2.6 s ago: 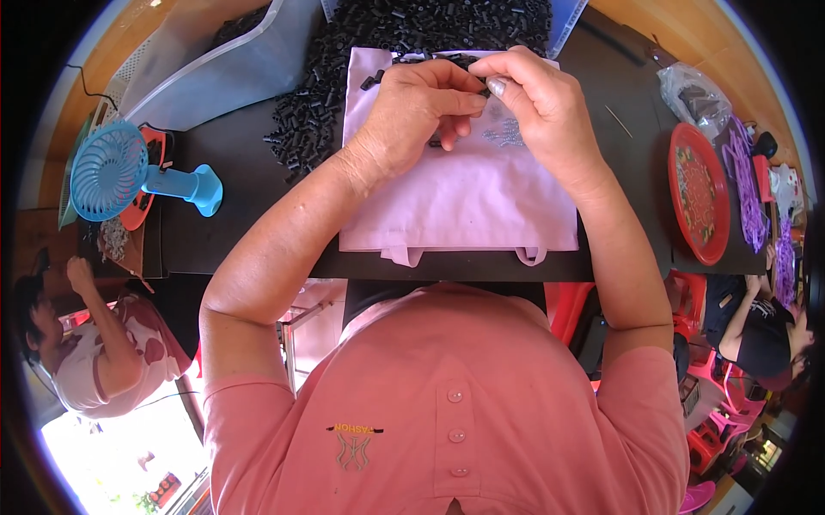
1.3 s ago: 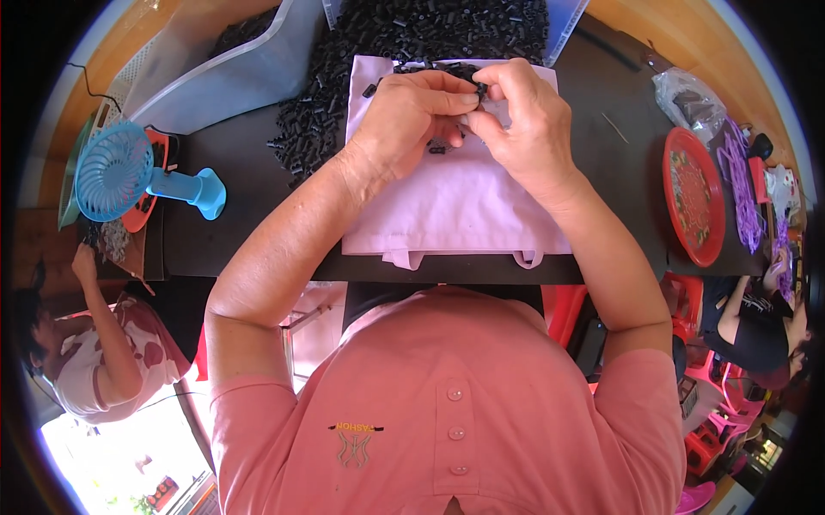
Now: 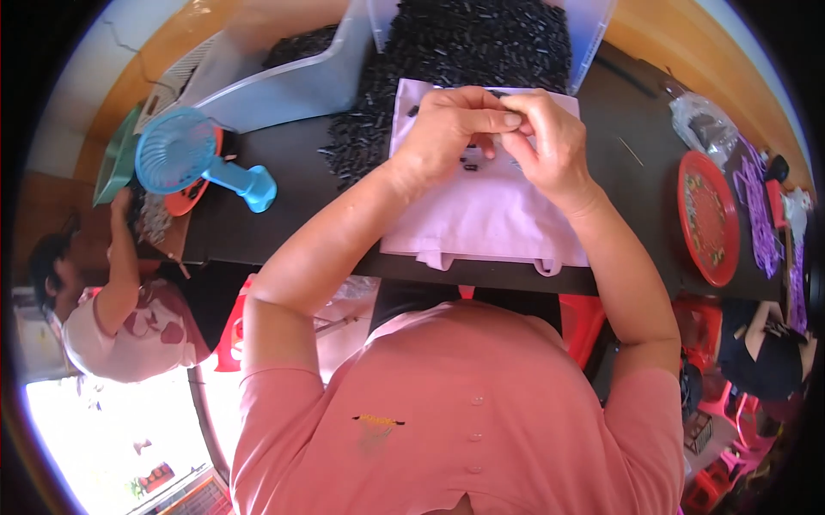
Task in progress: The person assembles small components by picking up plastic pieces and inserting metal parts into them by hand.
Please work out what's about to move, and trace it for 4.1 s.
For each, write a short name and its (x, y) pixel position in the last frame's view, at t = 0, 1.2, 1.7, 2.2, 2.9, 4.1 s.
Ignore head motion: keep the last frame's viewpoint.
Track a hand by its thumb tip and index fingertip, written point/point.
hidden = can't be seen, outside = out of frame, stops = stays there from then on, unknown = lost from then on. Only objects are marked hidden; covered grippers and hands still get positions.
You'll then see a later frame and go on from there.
small black plastic piece: hidden hidden (463, 107) (487, 122) stops
left hand: (506, 109)/(510, 116) (419, 97)/(414, 90) (452, 104)/(458, 98) (477, 124)/(482, 121) stops
right hand: (502, 126)/(510, 101) (495, 142)/(489, 140) (496, 131)/(490, 118) (495, 129)/(495, 118) (496, 126)/(501, 120) (491, 132)/(483, 108)

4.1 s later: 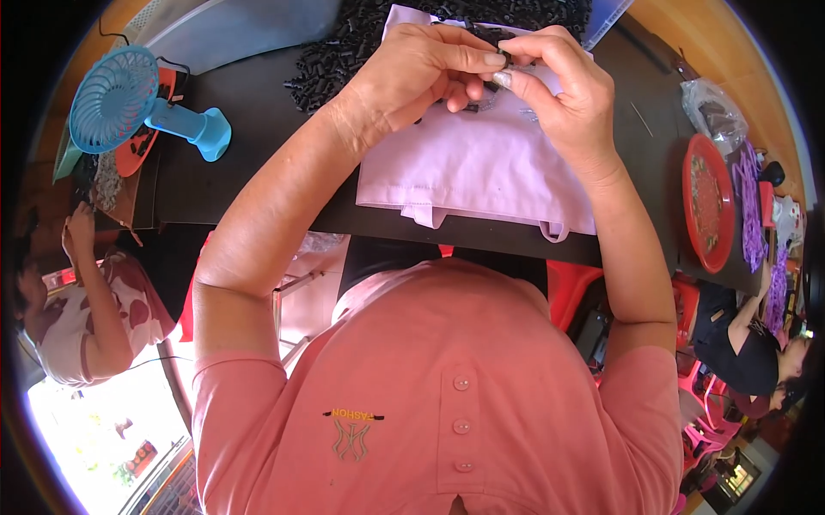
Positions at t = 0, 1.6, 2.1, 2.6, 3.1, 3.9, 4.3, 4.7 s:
small black plastic piece: (504, 59) (485, 55) (492, 72) (486, 60) (482, 56) (488, 67) (490, 67) (505, 66)
left hand: (494, 56)/(498, 63) (478, 56)/(478, 59) (483, 80)/(481, 70) (480, 72)/(480, 68) (477, 63)/(473, 60) (483, 76)/(480, 69) (484, 75)/(482, 69) (497, 74)/(496, 76)
right hand: (504, 72)/(500, 44) (519, 79)/(513, 78) (526, 78)/(522, 73) (534, 61)/(532, 55) (542, 74)/(535, 68) (524, 81)/(523, 74) (523, 76)/(518, 67) (524, 66)/(512, 52)

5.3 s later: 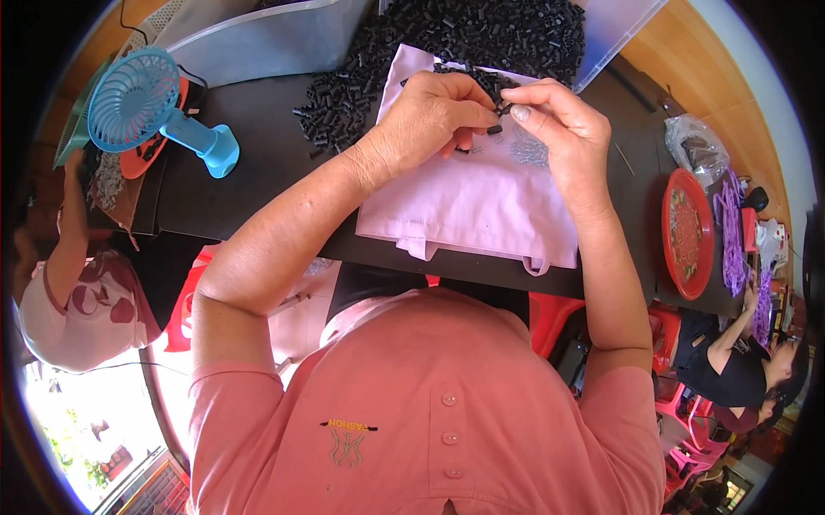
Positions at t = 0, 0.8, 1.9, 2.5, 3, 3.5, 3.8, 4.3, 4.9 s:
small black plastic piece: (500, 111) (500, 111) (502, 115) (501, 124) (495, 111) (499, 110) (518, 121) (515, 118) hidden
right hand: (517, 110)/(508, 95) (516, 109)/(508, 93) (519, 113)/(510, 101) (519, 121)/(510, 109) (509, 115)/(504, 88) (491, 128)/(508, 107) (510, 134)/(529, 119) (498, 131)/(526, 123) (576, 76)/(592, 73)

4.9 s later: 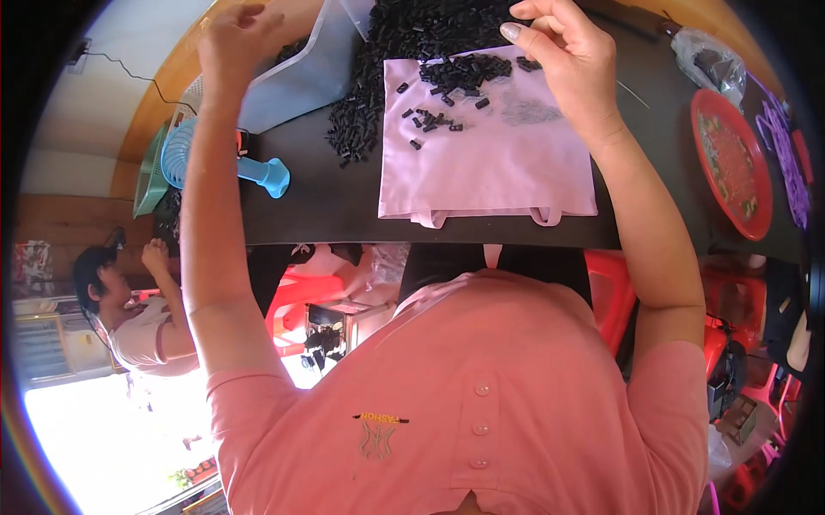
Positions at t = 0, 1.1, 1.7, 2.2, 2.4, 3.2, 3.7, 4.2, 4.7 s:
small black plastic piece: hidden hidden (462, 77) (472, 84) (479, 84) (479, 80) (474, 83) (474, 76) (478, 84)
left hand: (280, 12)/(275, 11) (481, 107)/(479, 100) (455, 80)/(463, 73) (462, 82)/(470, 78) (471, 88)/(476, 82) (478, 92)/(480, 88) (473, 91)/(475, 84) (475, 85)/(473, 72) (480, 96)/(475, 84)
right hand: (510, 28)/(521, 18) (512, 62)/(512, 52) (508, 100)/(500, 98) (503, 84)/(497, 78) (495, 81)/(494, 74) (486, 75)/(484, 67) (479, 81)/(480, 75) (490, 71)/(489, 68) (493, 81)/(495, 78)

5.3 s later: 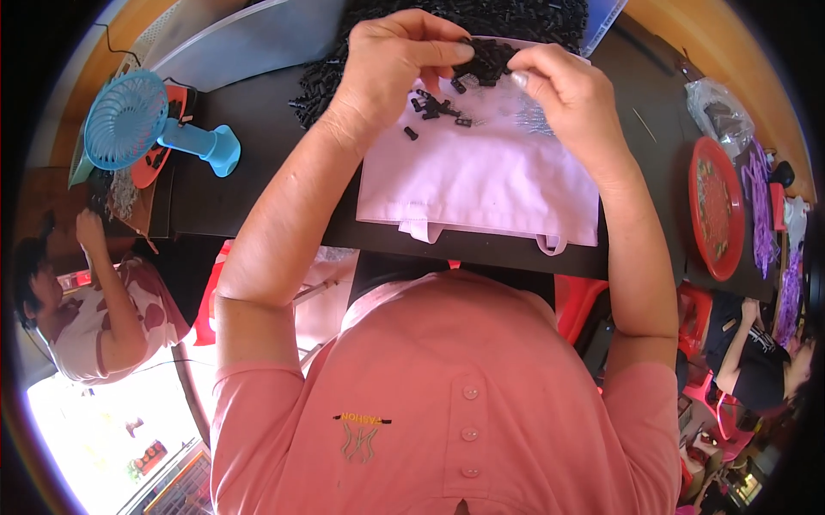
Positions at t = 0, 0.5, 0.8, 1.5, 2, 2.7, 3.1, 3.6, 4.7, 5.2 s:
small black plastic piece: (467, 44) (434, 15) outside (453, 25) (490, 67) (497, 78) (498, 72) (501, 79) (501, 68) (516, 76)
thin metal pin: hidden hidden hidden (475, 38) (505, 58) hidden hidden hidden hidden hidden
left hand: (461, 50)/(461, 43) (427, 21)/(428, 19) (411, 3)/(408, 4) (449, 28)/(450, 23) (485, 74)/(489, 67) (492, 87)/(494, 78) (495, 83)/(495, 74) (497, 88)/(498, 82) (489, 74)/(492, 73) (494, 64)/(501, 73)
right hand: (518, 76)/(521, 70) (507, 84)/(497, 79) (449, 83)/(440, 83) (495, 51)/(491, 49) (518, 63)/(506, 51) (511, 72)/(502, 60) (512, 65)/(503, 62) (513, 72)/(517, 72) (507, 83)/(505, 62) (501, 86)/(521, 68)

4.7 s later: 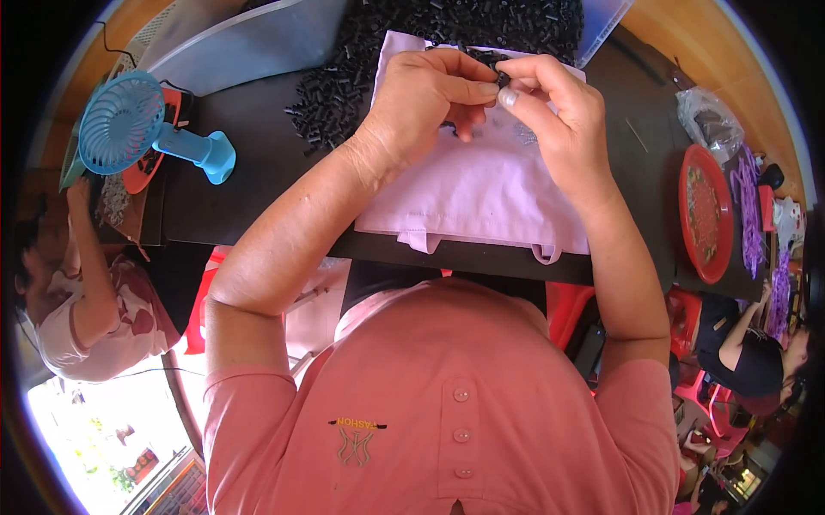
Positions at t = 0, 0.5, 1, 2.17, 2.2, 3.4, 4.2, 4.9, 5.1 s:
small black plastic piece: (501, 80) (517, 88) (501, 70) hidden hidden hidden hidden hidden hidden
small black plastic piece: hidden hidden hidden hidden hidden hidden hidden (468, 78) (494, 83)
thin metal pin: hidden hidden hidden hidden hidden (504, 54) (517, 71) (517, 73) (512, 76)
left hand: (490, 85)/(492, 84) (496, 76)/(501, 85) (490, 55)/(487, 67) (464, 98)/(464, 88) (462, 98)/(463, 89) (451, 78)/(435, 78) (449, 87)/(437, 78) (464, 84)/(457, 75) (485, 86)/(483, 86)
right hand: (507, 95)/(507, 74) (501, 97)/(522, 80) (488, 94)/(510, 54) (517, 88)/(520, 85) (516, 88)/(520, 85) (527, 64)/(530, 63) (526, 73)/(520, 63) (524, 78)/(521, 68) (520, 78)/(517, 68)

